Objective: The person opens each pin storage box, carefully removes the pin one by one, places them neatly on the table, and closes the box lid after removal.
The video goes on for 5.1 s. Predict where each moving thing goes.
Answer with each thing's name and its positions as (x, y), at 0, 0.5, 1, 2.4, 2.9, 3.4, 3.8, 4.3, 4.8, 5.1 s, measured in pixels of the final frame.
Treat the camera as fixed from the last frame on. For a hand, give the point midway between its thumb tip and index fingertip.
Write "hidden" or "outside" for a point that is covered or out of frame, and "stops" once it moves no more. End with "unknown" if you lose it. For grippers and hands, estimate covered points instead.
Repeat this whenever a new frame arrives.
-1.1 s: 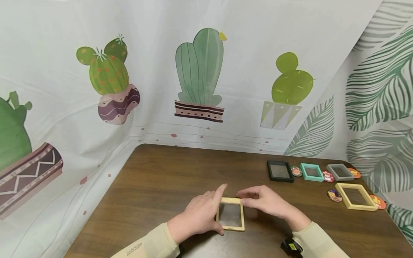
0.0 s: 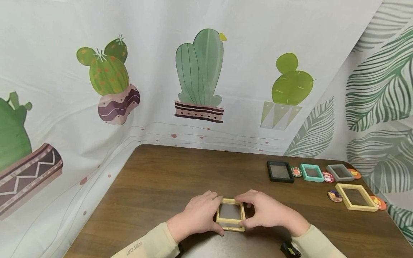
small yellow square pin box with clear window: (230, 214) (230, 214) (230, 215) (231, 215) (230, 215) (230, 215) (230, 214) (234, 215) (254, 211) (274, 207)
left hand: (219, 214) (219, 214) (220, 213) (220, 214) (220, 214) (220, 215) (220, 215) (224, 211) (238, 206) (255, 214)
right hand: (232, 210) (232, 212) (232, 213) (231, 214) (230, 214) (230, 214) (228, 214) (231, 212) (252, 210) (272, 205)

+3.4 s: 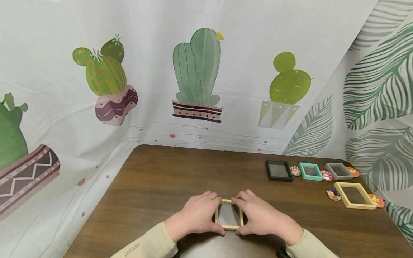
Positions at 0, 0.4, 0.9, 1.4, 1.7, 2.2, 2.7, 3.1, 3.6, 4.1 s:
small yellow square pin box with clear window: (229, 214) (229, 214) (232, 214) (252, 211) (273, 206) (302, 200) (313, 197) (313, 195) (316, 194) hidden
left hand: (218, 215) (219, 214) (222, 211) (237, 206) (254, 213) (278, 216) (293, 218) stops
right hand: (229, 213) (227, 214) (230, 212) (251, 209) (271, 204) (300, 198) (310, 196) (311, 193) (313, 192) unknown

